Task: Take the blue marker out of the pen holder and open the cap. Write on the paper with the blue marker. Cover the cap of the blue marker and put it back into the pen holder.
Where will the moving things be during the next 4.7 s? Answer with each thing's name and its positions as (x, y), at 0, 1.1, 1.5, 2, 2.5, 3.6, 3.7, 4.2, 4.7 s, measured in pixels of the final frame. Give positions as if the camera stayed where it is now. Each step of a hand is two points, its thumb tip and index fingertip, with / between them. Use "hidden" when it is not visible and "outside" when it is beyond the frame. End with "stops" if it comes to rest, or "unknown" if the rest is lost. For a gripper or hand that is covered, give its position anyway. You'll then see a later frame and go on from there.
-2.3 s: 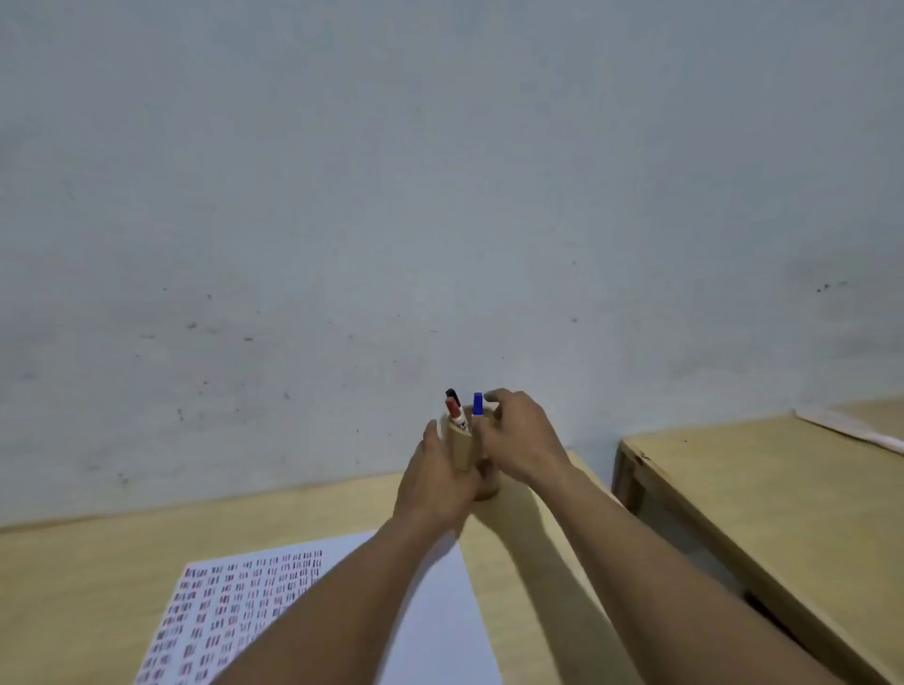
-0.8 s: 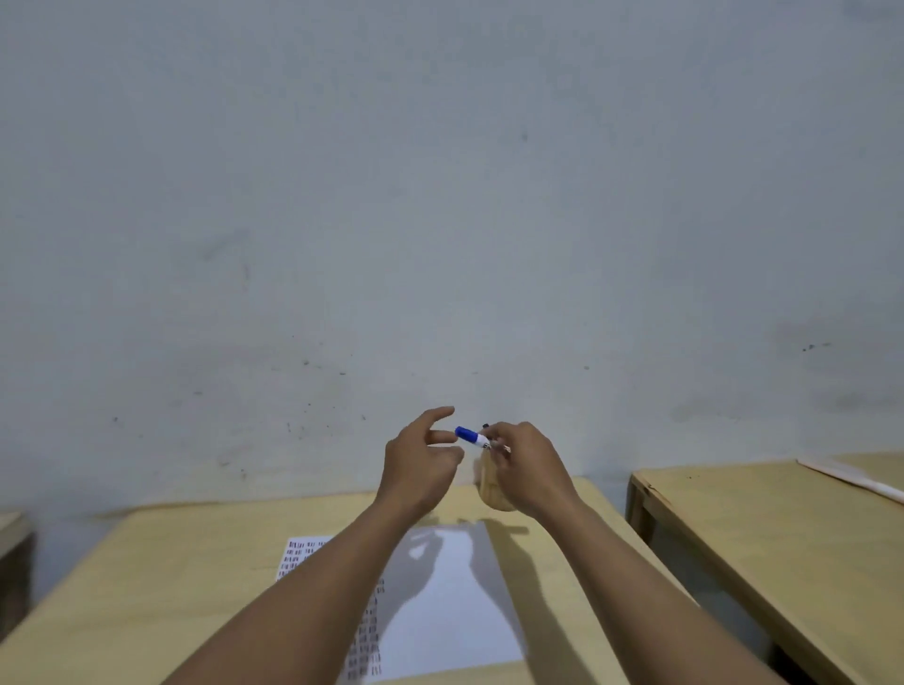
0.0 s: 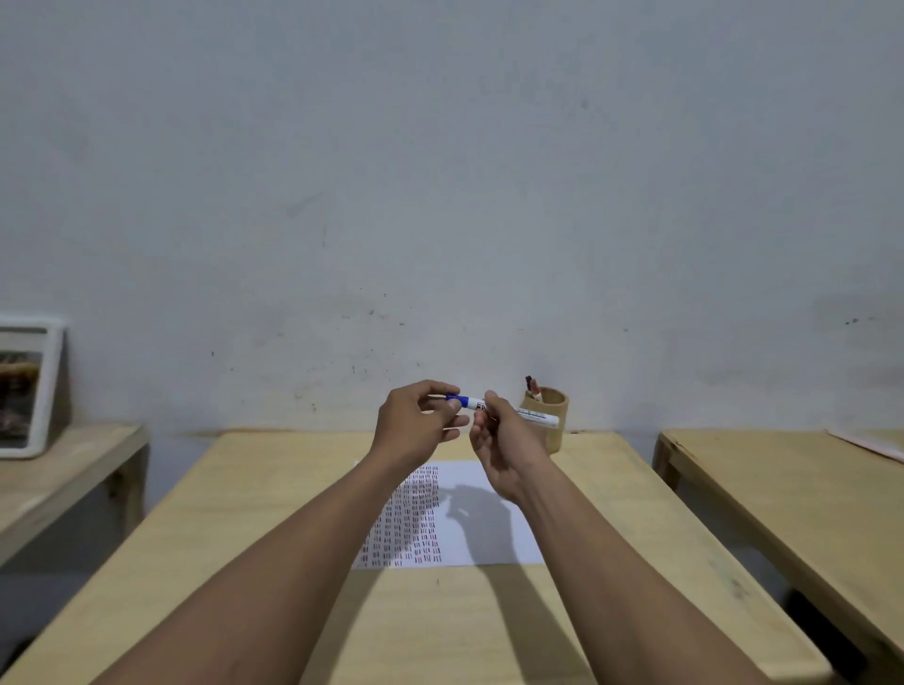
blue marker: (508, 410) (456, 449) (473, 464) (473, 477) (472, 479) (472, 435) (473, 433) (477, 420) (482, 409)
blue marker cap: (458, 401) (327, 477) (329, 481) (329, 481) (329, 481) (405, 440) (413, 434) (429, 420) (450, 402)
left hand: (450, 404)/(456, 398) (325, 481)/(327, 461) (321, 510)/(324, 488) (322, 516)/(326, 487) (321, 516)/(322, 493) (401, 431)/(404, 431) (408, 426)/(410, 427) (427, 413)/(427, 418) (448, 391)/(451, 401)
right hand: (481, 396)/(478, 404) (428, 452)/(421, 457) (449, 476)/(451, 490) (449, 488)/(457, 509) (450, 490)/(462, 510) (452, 427)/(450, 437) (453, 425)/(450, 435) (457, 414)/(453, 423) (484, 413)/(477, 405)

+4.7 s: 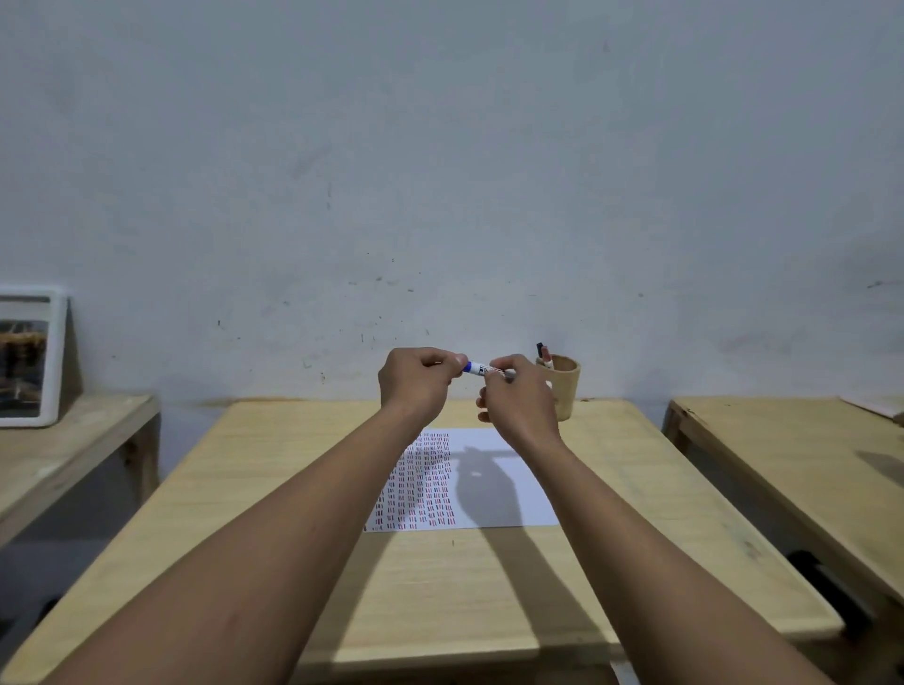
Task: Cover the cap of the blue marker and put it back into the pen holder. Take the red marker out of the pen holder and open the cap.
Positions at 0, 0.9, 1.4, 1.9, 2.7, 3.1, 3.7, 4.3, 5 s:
blue marker: (497, 373) (579, 326) (561, 354) (554, 360) stops
blue marker cap: (465, 366) (593, 292) (560, 338) (549, 344) stops
red marker: (549, 364) (549, 364) (549, 364) (548, 361) (560, 329) (520, 339) (525, 356) (485, 384) (485, 410)
red marker cap: (547, 354) (547, 354) (547, 354) (545, 352) (549, 306) (499, 330) (472, 347) (410, 393) (351, 437)
left hand: (463, 355)/(466, 364) (560, 387)/(525, 362) (560, 394)/(550, 375) (540, 399)/(548, 374) (529, 364)/(521, 338) (506, 332)/(509, 330) (471, 347)/(477, 347) (391, 395)/(387, 390) (350, 440)/(336, 411)
right hand: (499, 377)/(492, 369) (585, 310)/(587, 305) (566, 356)/(562, 362) (549, 358)/(546, 365) (560, 316)/(554, 313) (523, 340)/(513, 337) (492, 340)/(490, 352) (455, 375)/(452, 385) (456, 415)/(456, 426)

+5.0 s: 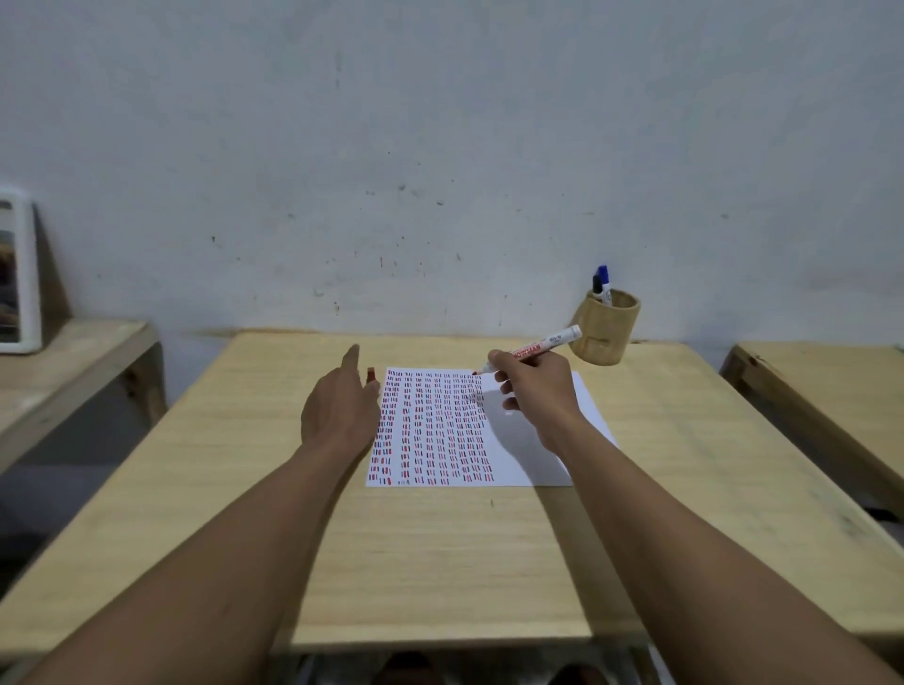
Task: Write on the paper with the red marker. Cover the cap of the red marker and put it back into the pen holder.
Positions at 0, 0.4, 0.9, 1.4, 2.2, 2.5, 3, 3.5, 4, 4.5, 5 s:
red marker: (531, 350) (533, 381) (529, 383) (540, 371) (551, 337) (568, 322) (575, 318) (571, 306) (648, 248) (616, 293) (624, 291)
red marker cap: (370, 376) (371, 377) (371, 377) (371, 377) (468, 335) (501, 327) (523, 313) (558, 281) (663, 215) (628, 273) (631, 275)
left hand: (370, 379)/(353, 346) (357, 409)/(360, 387) (356, 411)/(359, 390) (362, 387)/(358, 357) (472, 330)/(469, 328) (493, 323)/(499, 324) (519, 302)/(530, 308) (562, 258)/(565, 275) (601, 317)/(573, 285) (628, 342)/(589, 313) (589, 342)/(589, 317)
right hand: (495, 356)/(494, 369) (505, 396)/(517, 417) (504, 399)/(517, 416) (508, 380)/(511, 397) (525, 332)/(515, 341) (538, 314)/(530, 326) (550, 303)/(555, 310) (579, 310)/(576, 310) (653, 249)/(652, 255) (618, 289)/(630, 305) (602, 293)/(600, 307)

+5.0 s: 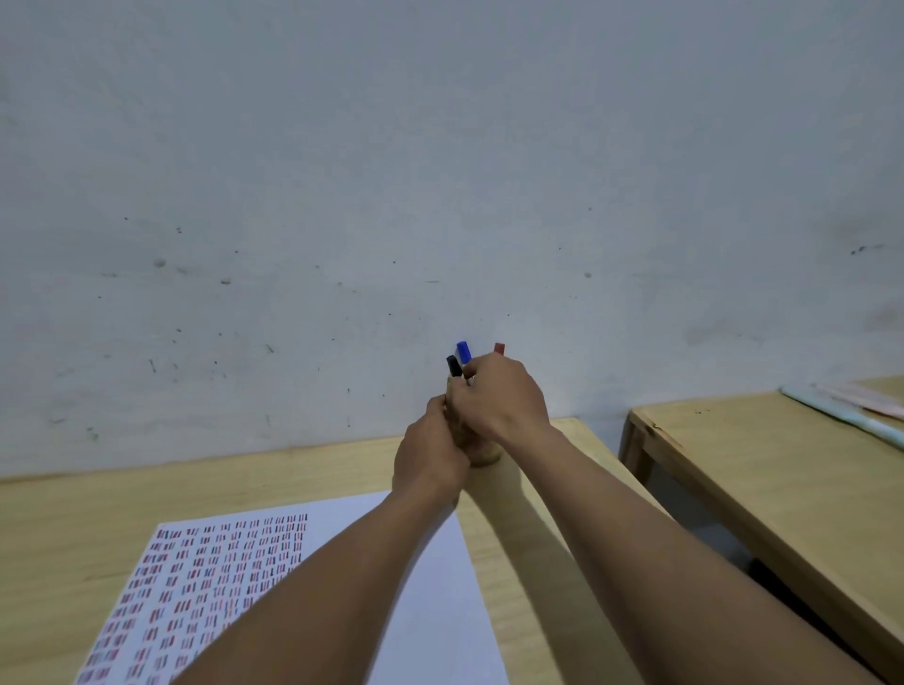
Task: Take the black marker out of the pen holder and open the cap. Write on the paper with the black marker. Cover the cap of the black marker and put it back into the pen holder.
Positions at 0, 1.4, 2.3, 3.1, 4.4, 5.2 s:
black marker: (459, 380) (396, 321) (291, 476) (333, 498) (348, 562) (311, 526)
black marker cap: (455, 366) (290, 326) hidden outside outside outside
left hand: (457, 441)/(456, 406) (309, 326)/(325, 321) (150, 472)/(158, 493) (57, 582)/(59, 525) (54, 650)/(91, 582) (56, 602)/(79, 566)
right hand: (463, 378)/(464, 394) (377, 319)/(370, 367) (248, 467)/(247, 481) (291, 505)/(290, 522) (317, 578)/(337, 611) (267, 531)/(271, 539)

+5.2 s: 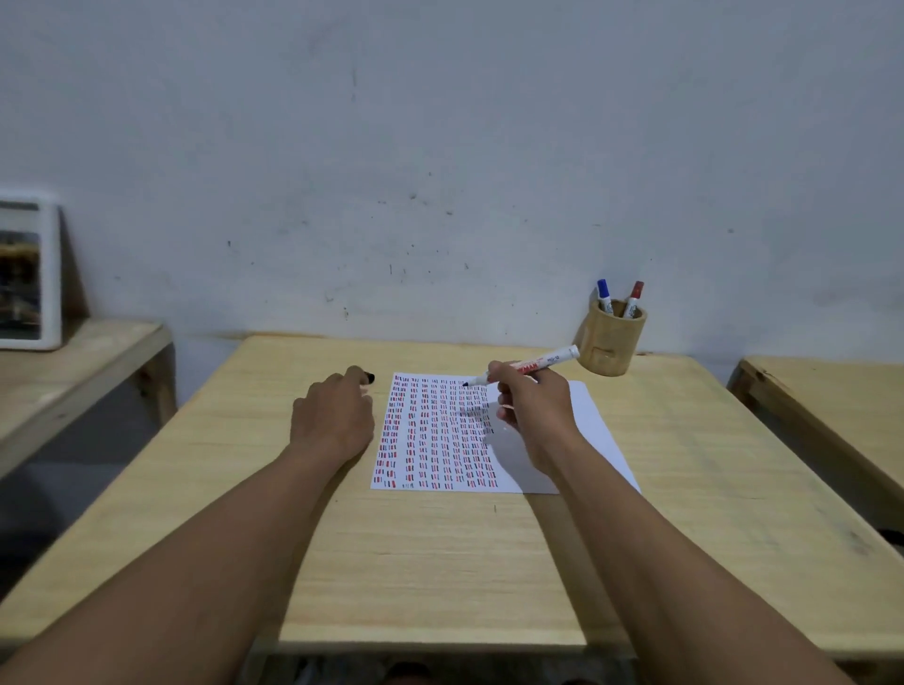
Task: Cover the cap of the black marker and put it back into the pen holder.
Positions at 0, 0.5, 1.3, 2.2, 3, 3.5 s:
black marker: (525, 367) (509, 364) (565, 335) (575, 320) (657, 275) (623, 308)
black marker cap: (367, 377) (383, 367) (488, 336) (561, 299) (695, 234) (638, 288)
left hand: (364, 393)/(365, 380) (377, 371)/(385, 373) (474, 336)/(483, 333) (546, 283)/(542, 280) (611, 337)/(576, 304) (604, 338)/(601, 316)
right hand: (494, 368)/(492, 376) (487, 362)/(482, 368) (531, 331)/(526, 340) (575, 325)/(560, 318) (673, 261)/(674, 250) (630, 303)/(629, 301)

